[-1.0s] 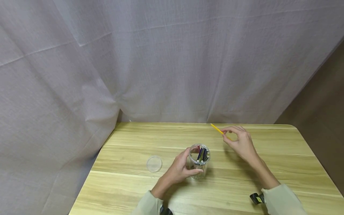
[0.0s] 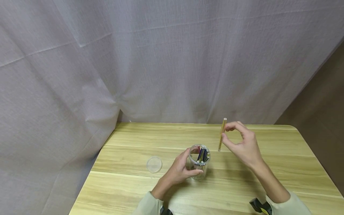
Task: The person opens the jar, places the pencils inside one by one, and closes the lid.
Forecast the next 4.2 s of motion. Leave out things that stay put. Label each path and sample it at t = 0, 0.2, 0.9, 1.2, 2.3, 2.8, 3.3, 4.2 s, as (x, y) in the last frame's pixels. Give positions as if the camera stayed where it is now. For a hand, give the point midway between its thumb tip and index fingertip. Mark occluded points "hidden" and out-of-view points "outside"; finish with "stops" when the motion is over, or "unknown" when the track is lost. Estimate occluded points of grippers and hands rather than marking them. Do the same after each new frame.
yellow pencil: (222, 135) (225, 134) (213, 139) (205, 145) hidden hidden hidden hidden
left hand: (206, 159) (206, 159) (207, 159) (207, 158) (206, 159) (206, 159) (194, 160) (165, 162)
right hand: (228, 133) (231, 132) (220, 137) (212, 145) (208, 154) (207, 153) (206, 156) (203, 159)

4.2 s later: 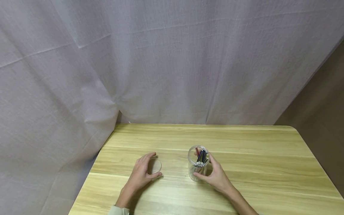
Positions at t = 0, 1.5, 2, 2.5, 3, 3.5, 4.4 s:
round translucent lid: (154, 166) (174, 149) (192, 155) (198, 158) stops
left hand: (165, 163) (183, 148) (200, 154) (206, 157) stops

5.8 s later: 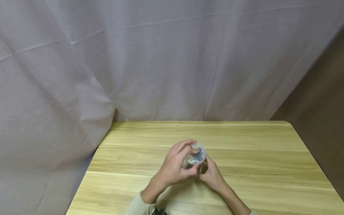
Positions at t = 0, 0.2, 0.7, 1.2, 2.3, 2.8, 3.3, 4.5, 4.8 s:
round translucent lid: (196, 154) (196, 154) (196, 155) (195, 154) (196, 154) (196, 154) (195, 157) (195, 163) (196, 163)
clear jar of pencils: (196, 161) (195, 161) (195, 162) (195, 161) (195, 161) (195, 162) (195, 164) (196, 168) (196, 168)
left hand: (203, 158) (203, 159) (206, 157) (204, 159) (205, 155) (205, 154) (206, 158) (207, 162) (208, 163)
right hand: (200, 160) (200, 160) (199, 160) (199, 160) (199, 160) (198, 160) (197, 164) (198, 169) (197, 169)

